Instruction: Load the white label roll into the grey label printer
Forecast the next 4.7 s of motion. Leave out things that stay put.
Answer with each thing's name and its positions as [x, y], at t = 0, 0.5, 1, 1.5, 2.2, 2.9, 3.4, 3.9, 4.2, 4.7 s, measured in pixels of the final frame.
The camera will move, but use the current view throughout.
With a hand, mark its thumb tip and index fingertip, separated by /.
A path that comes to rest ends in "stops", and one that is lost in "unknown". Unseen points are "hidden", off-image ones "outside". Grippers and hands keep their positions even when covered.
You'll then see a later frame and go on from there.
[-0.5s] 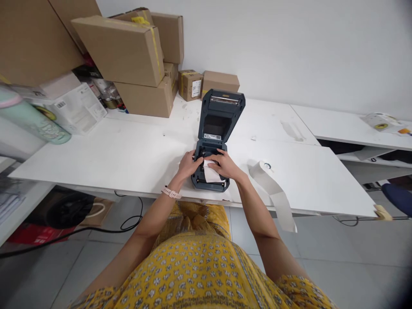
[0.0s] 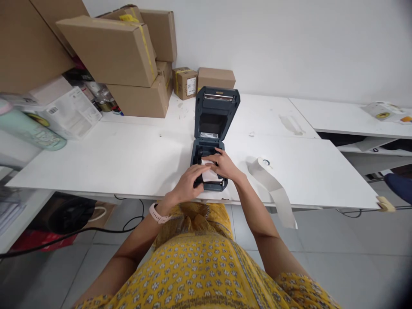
grey label printer: [210, 153] [210, 153] [210, 153] [210, 153] [210, 153] [210, 163] stops
left hand: [202, 182]/[213, 168] [210, 190]/[213, 180] [211, 190]/[213, 179] [210, 190]/[214, 179] [210, 193]/[216, 192] [211, 200]/[213, 198] [204, 173]/[198, 159] [202, 196]/[205, 207] [216, 192]/[214, 200] [181, 175]/[187, 174]
right hand: [207, 164]/[200, 161] [209, 161]/[200, 159] [213, 162]/[202, 161] [215, 160]/[204, 161] [249, 85]/[234, 83] [222, 179]/[222, 175] [220, 177]/[228, 163] [221, 177]/[229, 160] [221, 178]/[229, 161] [209, 177]/[207, 173]

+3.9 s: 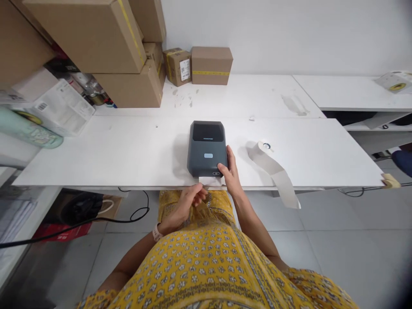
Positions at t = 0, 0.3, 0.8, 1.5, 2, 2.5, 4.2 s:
grey label printer: [207, 149] [207, 150] [206, 150] [207, 143] stops
small white paper roll: [207, 153] [207, 153] [207, 153] [207, 153] [207, 153] [208, 152] [236, 152]
left hand: [201, 184]/[205, 194] [215, 179]/[213, 187] [178, 164]/[185, 164] [192, 140]/[189, 131] [197, 147]/[192, 134] [191, 149]/[191, 130] [192, 148]/[192, 130]
right hand: [218, 164]/[227, 147] [219, 165]/[226, 147] [206, 165]/[204, 161] [236, 99]/[234, 80] [215, 124]/[209, 123] [207, 153]/[198, 148] unknown

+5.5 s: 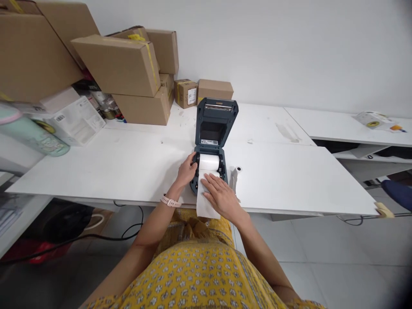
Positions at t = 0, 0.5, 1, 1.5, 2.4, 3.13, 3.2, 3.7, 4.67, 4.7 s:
grey label printer: [210, 158] [210, 158] [210, 157] [212, 166] [211, 168] [211, 168] [211, 168] [211, 168] [212, 160] [211, 159]
left hand: [196, 164]/[196, 152] [202, 168]/[196, 157] [206, 183]/[192, 166] [193, 174]/[183, 163] [199, 187]/[192, 175] [211, 211]/[210, 213] [207, 209]/[206, 212] [191, 175]/[192, 166] [191, 142]/[192, 137] [192, 145]/[192, 140]
right hand: [204, 194]/[200, 181] [205, 198]/[200, 184] [248, 100]/[233, 98] [226, 178]/[225, 172] [222, 183]/[232, 169] [221, 184]/[223, 170] [218, 184]/[216, 174] [224, 182]/[219, 171] [240, 120]/[243, 99] [239, 114]/[241, 96]

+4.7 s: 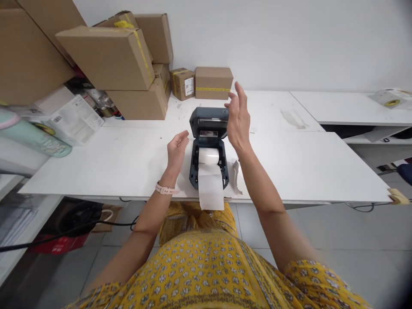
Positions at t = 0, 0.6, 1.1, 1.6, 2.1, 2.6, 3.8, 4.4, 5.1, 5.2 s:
large white label roll: [209, 155] [208, 156] [228, 153] [272, 160] [267, 160] stops
small white paper roll: [236, 163] [236, 163] [236, 163] [236, 163] [236, 163] [248, 158] [205, 164] [206, 164] stops
left hand: [188, 139]/[189, 133] [195, 160]/[194, 151] [194, 160]/[196, 151] [194, 160]/[196, 151] [194, 160]/[196, 152] [194, 160]/[196, 151] [199, 158]/[197, 150] [198, 157]/[196, 150] [210, 173]/[211, 163] [210, 173]/[211, 163]
right hand: [235, 101]/[236, 80] [205, 152]/[203, 140] [232, 168]/[218, 142] [271, 167]/[270, 151] [247, 168]/[252, 153] [244, 162]/[238, 156] [208, 165]/[204, 163] [204, 171]/[204, 165] [217, 169]/[215, 162] [221, 158]/[220, 155]

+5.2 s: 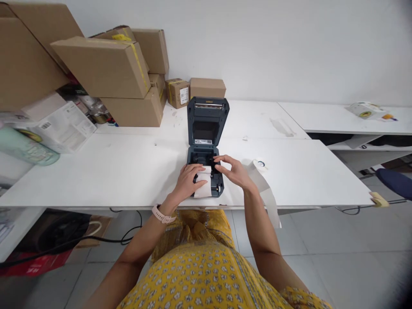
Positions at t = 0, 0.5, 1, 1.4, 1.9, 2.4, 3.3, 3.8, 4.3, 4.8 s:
grey label printer: [205, 159] [205, 159] [205, 158] [205, 166] [205, 168] [205, 168] [204, 167] [206, 166] [204, 159] [204, 159]
left hand: [205, 180]/[206, 170] [205, 181]/[207, 171] [206, 185]/[209, 180] [205, 223]/[212, 219] [196, 175]/[193, 167] [190, 198]/[190, 200] [178, 194]/[183, 204] [181, 162]/[194, 160] [194, 164]/[190, 154] [193, 166]/[190, 153]
right hand: [216, 165]/[214, 162] [234, 103]/[230, 89] [230, 112]/[223, 105] [219, 183]/[217, 171] [215, 183]/[224, 165] [216, 184]/[223, 166] [205, 183]/[204, 177] [232, 175]/[231, 156] [219, 117]/[230, 102] [199, 169]/[197, 171]

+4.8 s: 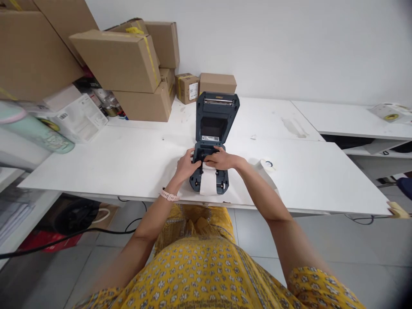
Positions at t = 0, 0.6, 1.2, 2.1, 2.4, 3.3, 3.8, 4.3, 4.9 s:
large white label roll: [267, 167] [267, 167] [267, 167] [247, 167] [236, 164] [209, 158] stops
small white paper roll: [209, 165] [247, 169] [280, 173] stops
left hand: [199, 162]/[196, 149] [195, 161]/[196, 148] [194, 160]/[195, 147] [195, 160]/[193, 148] [195, 160]/[192, 148] [195, 160]/[192, 149] [195, 161]/[194, 151] [196, 161]/[195, 152] [206, 179]/[192, 163]

